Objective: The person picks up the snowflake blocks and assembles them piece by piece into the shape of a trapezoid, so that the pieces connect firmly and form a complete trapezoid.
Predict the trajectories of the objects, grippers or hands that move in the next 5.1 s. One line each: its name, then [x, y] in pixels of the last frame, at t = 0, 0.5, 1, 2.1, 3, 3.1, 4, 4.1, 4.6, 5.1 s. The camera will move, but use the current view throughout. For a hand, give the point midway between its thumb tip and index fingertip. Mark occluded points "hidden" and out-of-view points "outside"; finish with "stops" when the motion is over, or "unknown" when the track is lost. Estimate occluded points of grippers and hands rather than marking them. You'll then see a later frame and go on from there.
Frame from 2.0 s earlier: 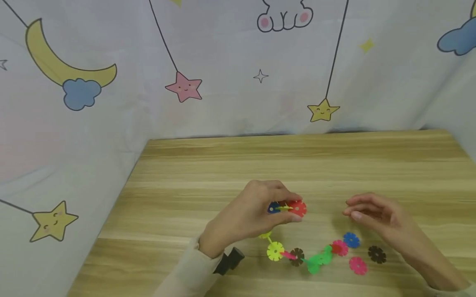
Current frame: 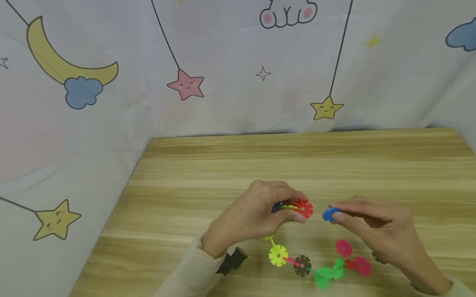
blue snowflake block: [331, 215] [322, 212] [320, 214] [320, 208] [315, 212] [315, 212] [313, 215] stops
pink snowflake block: [344, 247] [344, 247] [344, 247] [344, 247] [344, 247] [344, 247] [345, 236] [344, 230] [339, 219] [331, 219]
right hand: [330, 214] [320, 211] [318, 213] [322, 212] [344, 223] [344, 228] [333, 234] [332, 230] [331, 217] [325, 214]

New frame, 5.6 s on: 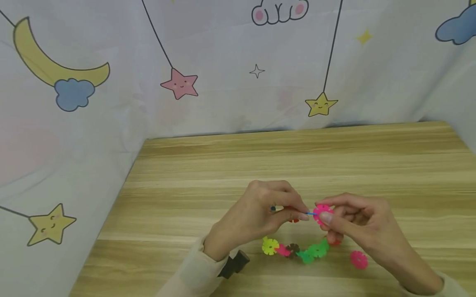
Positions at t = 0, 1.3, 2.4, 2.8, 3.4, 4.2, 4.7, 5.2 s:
multicolored snowflake block chain: [270, 247] [268, 256] [263, 257] [264, 258] [265, 259] [266, 262] [265, 261] [268, 267]
blue snowflake block: [310, 214] [298, 224] [288, 218] [290, 221] [291, 222] [293, 223] [292, 222] [296, 223]
pink snowflake block: [323, 214] [309, 222] [303, 216] [305, 219] [306, 219] stops
brown snowflake block: [376, 248] [376, 248] [376, 248] [380, 247] [357, 228] [328, 216] [318, 215] [315, 216]
red snowflake block: [335, 242] hidden [325, 233] [327, 235] [327, 236] [330, 240] [328, 239] [333, 247]
right hand: [316, 211] [313, 222] [371, 241] [370, 241] [354, 225] [324, 215] [316, 221] [317, 224]

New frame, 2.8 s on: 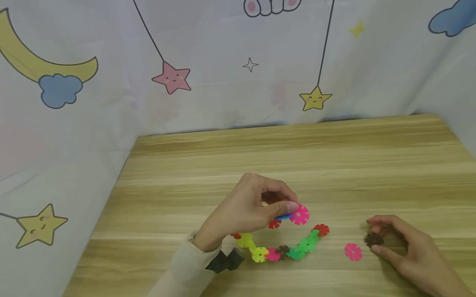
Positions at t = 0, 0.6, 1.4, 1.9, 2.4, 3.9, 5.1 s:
brown snowflake block: [373, 240] [351, 222] [322, 211] [313, 212] [310, 213] stops
pink snowflake block: [353, 252] [353, 252] [353, 252] [353, 252] [353, 252] [353, 252] [356, 231]
red snowflake block: [321, 230] [322, 231] [324, 235] [322, 233] [327, 241] [335, 266] [335, 268]
right hand: [363, 233] [348, 219] [319, 210] [310, 216] [311, 219] [350, 225] [347, 229]

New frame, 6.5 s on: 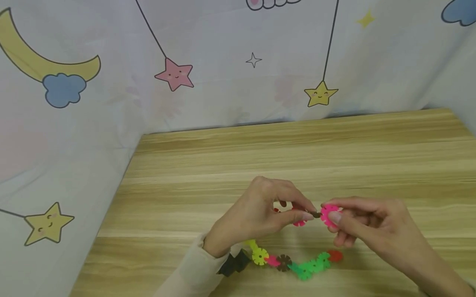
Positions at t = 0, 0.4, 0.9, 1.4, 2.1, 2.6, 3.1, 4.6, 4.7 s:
multicolored snowflake block chain: [260, 257] [255, 249] [255, 245] [262, 258] [260, 253] [260, 252] [263, 250] [260, 242] [261, 252]
pink snowflake block: [300, 223] [297, 223] [294, 224] [291, 225] [279, 212] [274, 206] [278, 207] [278, 209] [279, 211]
brown snowflake block: [315, 214] [319, 211] [314, 207] [304, 207] [290, 207] [285, 201] [289, 202] hidden hidden
pink snowflake block: [331, 216] [332, 214] [325, 210] [316, 218] [303, 201] [297, 192] [300, 194] stops
red snowflake block: [335, 256] [327, 247] [323, 240] [336, 248] [328, 226] [330, 222] [333, 216] [325, 200] [324, 199]
left hand: [307, 215] [313, 214] [309, 209] [307, 210] [294, 195] [287, 187] [291, 188] stops
right hand: [324, 213] [325, 211] [318, 200] [311, 201] [336, 205] [324, 216] [326, 215] [312, 202] [313, 201]

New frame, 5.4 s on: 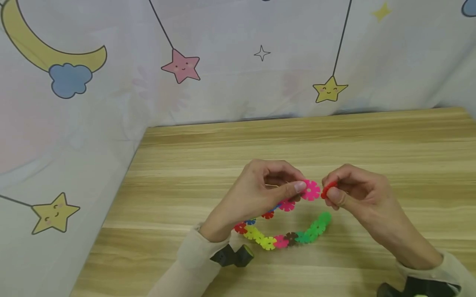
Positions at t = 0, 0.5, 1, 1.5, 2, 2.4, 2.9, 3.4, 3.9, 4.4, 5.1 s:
multicolored snowflake block chain: [268, 243] [268, 243] [270, 243] [278, 252] [295, 261] [287, 264] [304, 246] [296, 250] [281, 253] [277, 246] [281, 244]
blue snowflake block: hidden hidden hidden [277, 208] [283, 215] [281, 215] [293, 209] hidden hidden hidden hidden
pink snowflake block: [287, 205] [288, 207] [286, 202] [287, 200] [291, 204] [291, 206] [301, 200] [302, 193] [303, 201] [301, 203] [298, 199]
brown snowflake block: hidden hidden hidden [295, 193] [298, 193] [300, 196] [304, 188] [308, 181] [313, 194] [312, 196] [310, 191]
pink snowflake block: [310, 190] [312, 193] [308, 185] [305, 180] [307, 180] [309, 183] [314, 174] [317, 170] [323, 186] [324, 189] [350, 177]
red snowflake block: [329, 189] [331, 186] [327, 188] [324, 188] [323, 190] [323, 193] [328, 184] [334, 180] [337, 199] [336, 203] [366, 191]
left hand: [300, 186] [302, 189] [297, 182] [295, 179] [297, 182] [300, 185] [304, 181] [305, 183] [308, 195] stops
right hand: [320, 190] [322, 185] [320, 190] [319, 195] [317, 194] [316, 195] [322, 186] [327, 183] [322, 183] [321, 187] [347, 173]

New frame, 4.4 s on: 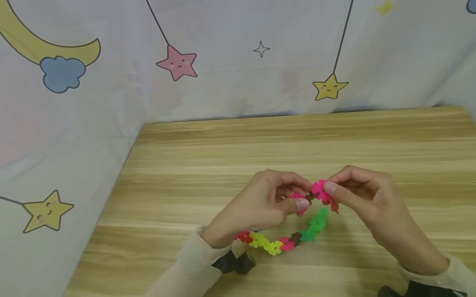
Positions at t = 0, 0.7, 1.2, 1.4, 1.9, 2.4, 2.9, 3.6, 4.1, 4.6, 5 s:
multicolored snowflake block chain: [274, 247] [277, 246] [275, 245] [274, 242] [273, 241] [272, 243] [273, 239] [274, 229] [276, 232] [289, 236] [295, 243]
pink snowflake block: [299, 204] [295, 200] [292, 195] [289, 194] [285, 191] [285, 189] [284, 183] [294, 190] [296, 191] [296, 187] [298, 186]
brown snowflake block: [310, 197] [308, 192] [304, 187] [302, 184] [298, 181] [296, 179] [295, 174] [308, 189] [309, 189] [306, 182] [309, 180]
pink snowflake block: [322, 190] [349, 179] [336, 181] [341, 184] [339, 187] [337, 189] [339, 181] [325, 179] [321, 180] [317, 171] [318, 169]
red snowflake block: [334, 205] [365, 193] [340, 192] [339, 195] [333, 197] [333, 200] [336, 194] [325, 195] [321, 196] [320, 188] [321, 186]
left hand: [304, 199] [303, 195] [299, 190] [296, 188] [292, 184] [291, 182] [290, 178] [304, 190] [304, 189] [306, 173] [310, 175]
right hand: [320, 188] [346, 174] [331, 180] [334, 183] [332, 188] [331, 190] [333, 183] [319, 182] [314, 184] [320, 178] [328, 185]

